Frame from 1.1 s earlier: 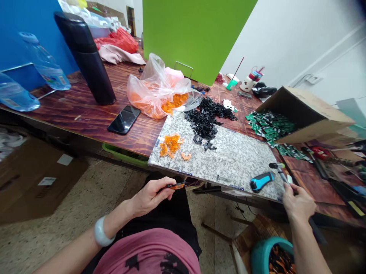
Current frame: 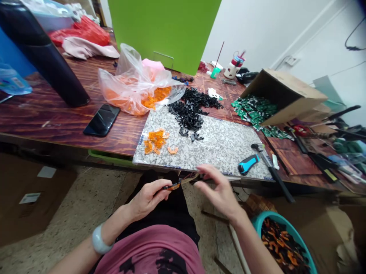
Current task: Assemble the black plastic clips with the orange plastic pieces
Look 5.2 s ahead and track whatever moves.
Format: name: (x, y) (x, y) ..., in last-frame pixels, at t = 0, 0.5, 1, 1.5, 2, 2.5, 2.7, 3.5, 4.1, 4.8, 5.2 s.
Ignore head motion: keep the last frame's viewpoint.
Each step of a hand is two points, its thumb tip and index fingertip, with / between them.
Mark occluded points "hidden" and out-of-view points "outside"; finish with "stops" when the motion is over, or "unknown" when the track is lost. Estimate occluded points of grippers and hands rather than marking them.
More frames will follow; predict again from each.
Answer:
assembled black and orange clip: (173, 186) (178, 195) hidden hidden hidden hidden hidden hidden hidden hidden hidden
black plastic clip: (197, 138) (197, 138) (197, 138) (197, 138) (196, 134) (200, 133) (200, 137) (171, 187) (173, 173) stops
left hand: (167, 191)/(172, 189) (174, 198)/(177, 202) (170, 197)/(170, 194) (175, 198)/(177, 197) (166, 198)/(170, 198) (168, 189)/(172, 189) (167, 185)/(172, 185) (173, 179)/(177, 184) (167, 171)/(173, 169) (166, 175)/(173, 166) (166, 175)/(173, 168)
right hand: (198, 181)/(196, 168) (178, 197)/(176, 196) (280, 224)/(279, 226) (228, 158)/(223, 154) (193, 138)/(193, 139) (205, 127)/(203, 136) (206, 129)/(206, 140) (222, 146)/(220, 146) (209, 159)/(207, 162) (169, 180)/(167, 184) (169, 180)/(167, 185)

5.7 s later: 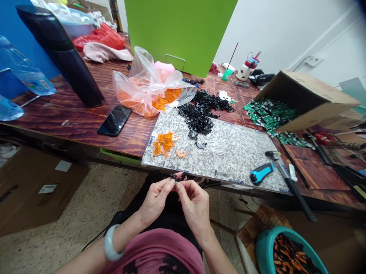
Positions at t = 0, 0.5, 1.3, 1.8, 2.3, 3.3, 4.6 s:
black plastic clip: (180, 177) (179, 180) (178, 179) (178, 179) (174, 180) (176, 193) (175, 179)
left hand: (175, 180)/(183, 176) (177, 183)/(183, 183) (175, 180)/(181, 179) (176, 181)/(181, 181) (174, 181)/(178, 188) (173, 187)/(177, 197) (173, 179)/(177, 178)
right hand: (178, 185)/(176, 190) (175, 186)/(175, 196) (175, 189)/(172, 191) (176, 190)/(173, 191) (177, 186)/(177, 188) (175, 197)/(180, 191) (176, 187)/(173, 187)

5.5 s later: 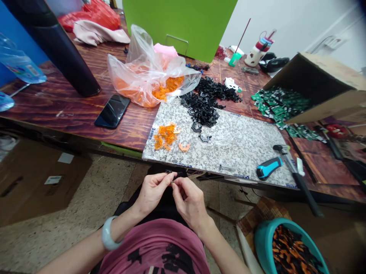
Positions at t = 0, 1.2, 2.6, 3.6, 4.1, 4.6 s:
black plastic clip: (173, 175) (174, 190) (174, 191) (176, 194) (174, 195) (180, 188)
right hand: (175, 186)/(171, 189) (175, 197)/(185, 195) (178, 196)/(178, 198) (176, 199)/(177, 195) (180, 202)/(180, 200) (187, 194)/(186, 194)

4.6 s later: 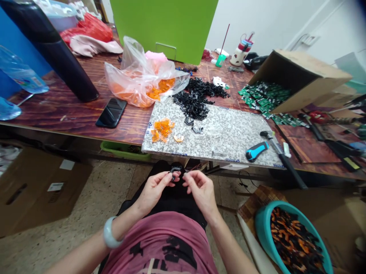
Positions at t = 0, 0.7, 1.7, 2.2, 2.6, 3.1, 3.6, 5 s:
black plastic clip: (177, 172) (168, 176) (171, 179) (170, 178) (165, 170) (160, 164) (164, 162) (168, 169)
curved orange plastic piece: (178, 139) (178, 139) (178, 139) (178, 139) (178, 139) (180, 133) (188, 146) (169, 167)
left hand: (174, 175)/(180, 177) (169, 178)/(170, 191) (170, 174)/(173, 186) (170, 176)/(172, 187) (165, 169)/(165, 180) (154, 159)/(162, 171) (157, 157)/(166, 169) (167, 171)/(168, 182)
right hand: (182, 175)/(182, 177) (170, 175)/(172, 182) (174, 175)/(175, 183) (172, 176)/(173, 183) (171, 165)/(169, 168) (182, 135)/(182, 138) (192, 148)/(186, 149) (174, 170)/(168, 163)

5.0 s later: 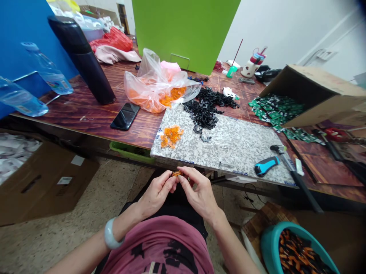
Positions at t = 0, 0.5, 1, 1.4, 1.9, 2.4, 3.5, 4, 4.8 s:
black plastic clip: (176, 176) (176, 182) (178, 182) (177, 187) (177, 189) (174, 193) (182, 187) hidden hidden
curved orange plastic piece: (176, 174) (176, 180) (178, 180) (176, 184) (177, 186) (174, 191) (183, 185) hidden hidden
left hand: (175, 178)/(175, 188) (175, 184)/(174, 196) (177, 179)/(179, 191) (176, 178)/(179, 195) (175, 181)/(174, 195) (170, 186)/(172, 199) (182, 180)/(183, 201) (187, 194)/(182, 212) (183, 193)/(184, 197)
right hand: (182, 177)/(176, 169) (181, 182)/(176, 179) (181, 176)/(180, 187) (180, 178)/(183, 191) (180, 179)/(181, 194) (175, 182)/(177, 196) (183, 179)/(181, 191) (187, 187)/(184, 197) (294, 210)/(294, 209)

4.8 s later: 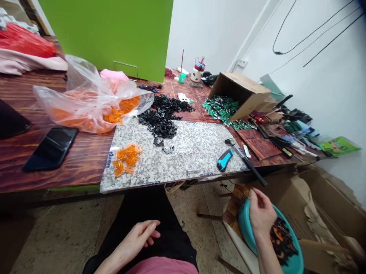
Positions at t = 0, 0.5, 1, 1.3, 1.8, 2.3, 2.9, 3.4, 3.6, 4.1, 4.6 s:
black plastic clip: (168, 150) (164, 149) (160, 179) (157, 188) (152, 189) (153, 187) (152, 190) (152, 189) (152, 189) (147, 196) (144, 204)
left hand: (158, 222)/(161, 223) (156, 218)/(162, 217) (148, 184)/(159, 183) (153, 186)/(160, 189) (147, 190)/(155, 189) (147, 190)/(157, 184) (148, 193)/(158, 188) (149, 193)/(157, 194) (148, 193)/(155, 200) (147, 200)/(154, 206) (146, 210)/(149, 225)
right hand: (252, 194)/(252, 192) (160, 150)/(162, 149) (169, 169)/(167, 173) (168, 178)/(165, 179) (199, 151)/(199, 153) (158, 196)/(157, 201) (154, 200)/(154, 208) (151, 200)/(151, 206) (150, 200)/(151, 204) (153, 198)/(155, 201) (146, 212)/(153, 208)

